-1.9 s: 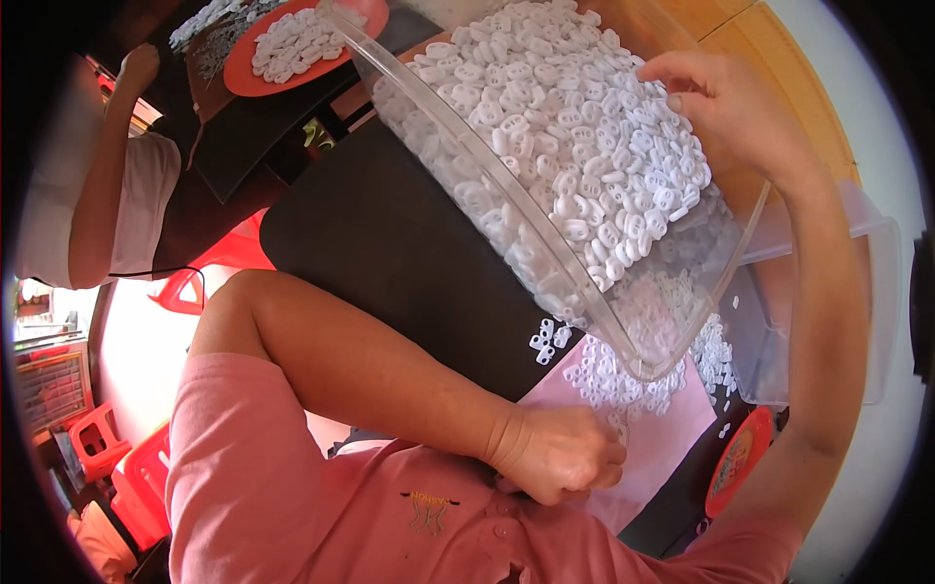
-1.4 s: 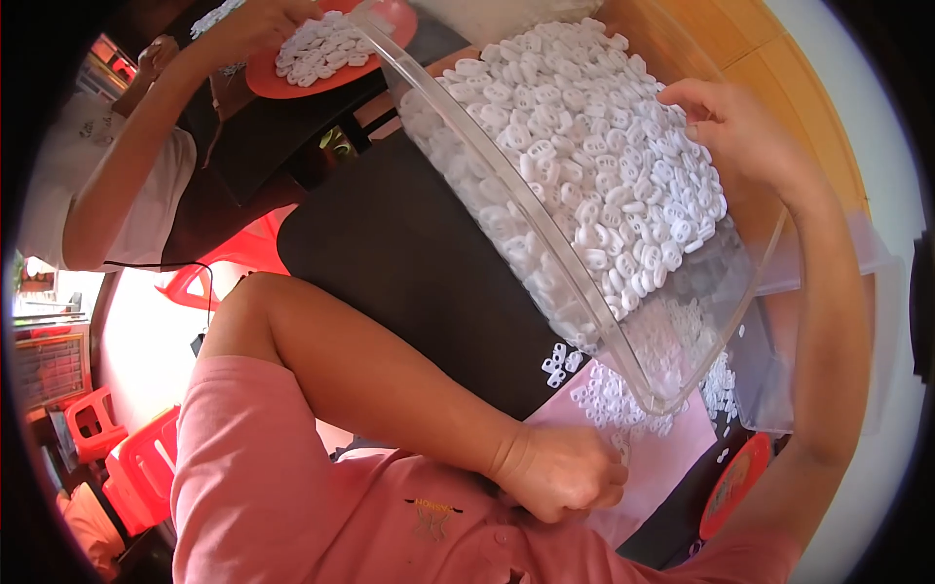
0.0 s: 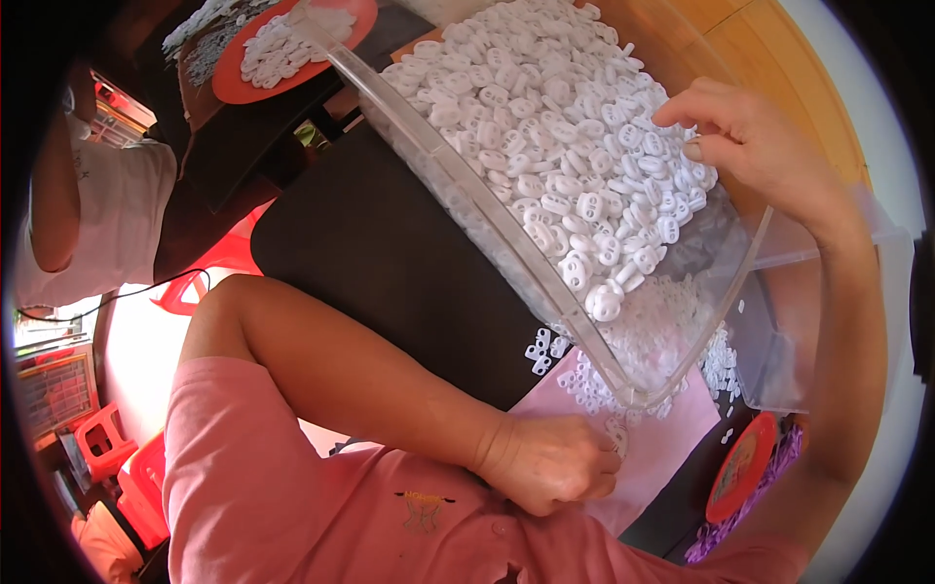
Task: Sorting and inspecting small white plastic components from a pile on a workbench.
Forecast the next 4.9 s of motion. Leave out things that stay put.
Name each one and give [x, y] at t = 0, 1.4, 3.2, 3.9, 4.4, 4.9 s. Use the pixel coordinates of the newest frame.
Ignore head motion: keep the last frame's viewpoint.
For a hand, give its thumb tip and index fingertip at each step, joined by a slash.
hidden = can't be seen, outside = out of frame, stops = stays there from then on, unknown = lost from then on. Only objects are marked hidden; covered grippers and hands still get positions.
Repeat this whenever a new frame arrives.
left hand: [575, 503]/[574, 486] [558, 499]/[576, 486] [566, 504]/[579, 486] [566, 503]/[579, 486] [562, 501]/[578, 485] [587, 488]/[586, 474]
right hand: [698, 151]/[680, 128] [652, 84]/[622, 53] [626, 208]/[566, 193] [639, 105]/[613, 79] [638, 125]/[608, 101] [819, 260]/[810, 211]

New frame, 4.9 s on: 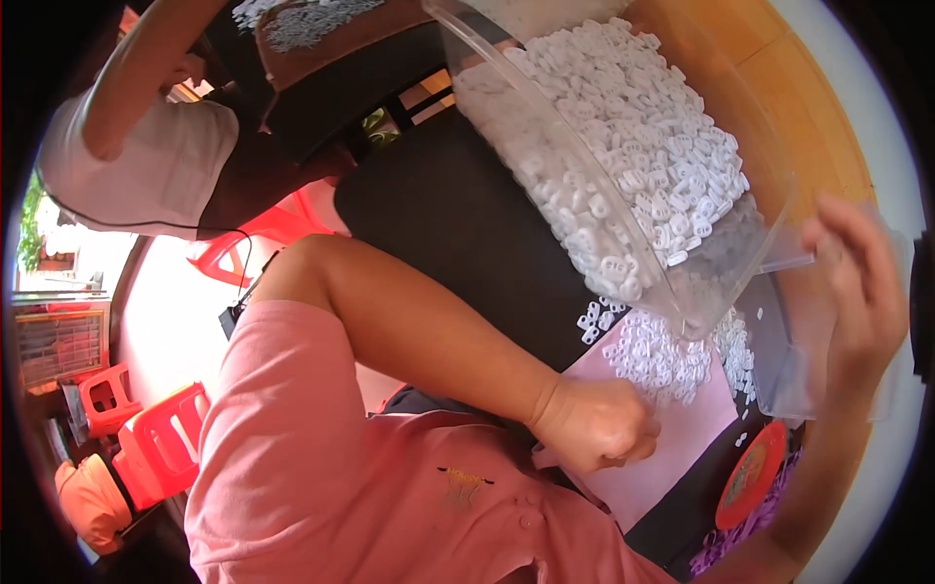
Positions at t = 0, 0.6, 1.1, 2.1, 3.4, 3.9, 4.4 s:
left hand: [620, 466]/[621, 452] [622, 449]/[630, 436] [605, 472]/[614, 456] [597, 445]/[613, 451] [621, 378]/[618, 379] [628, 375]/[628, 373] [619, 376]/[624, 376]
right hand: [826, 251]/[820, 214] [706, 424]/[712, 411] [758, 418]/[764, 408] [747, 414]/[757, 405] [711, 454]/[710, 463] [706, 436]/[708, 442] [705, 430]/[707, 437]

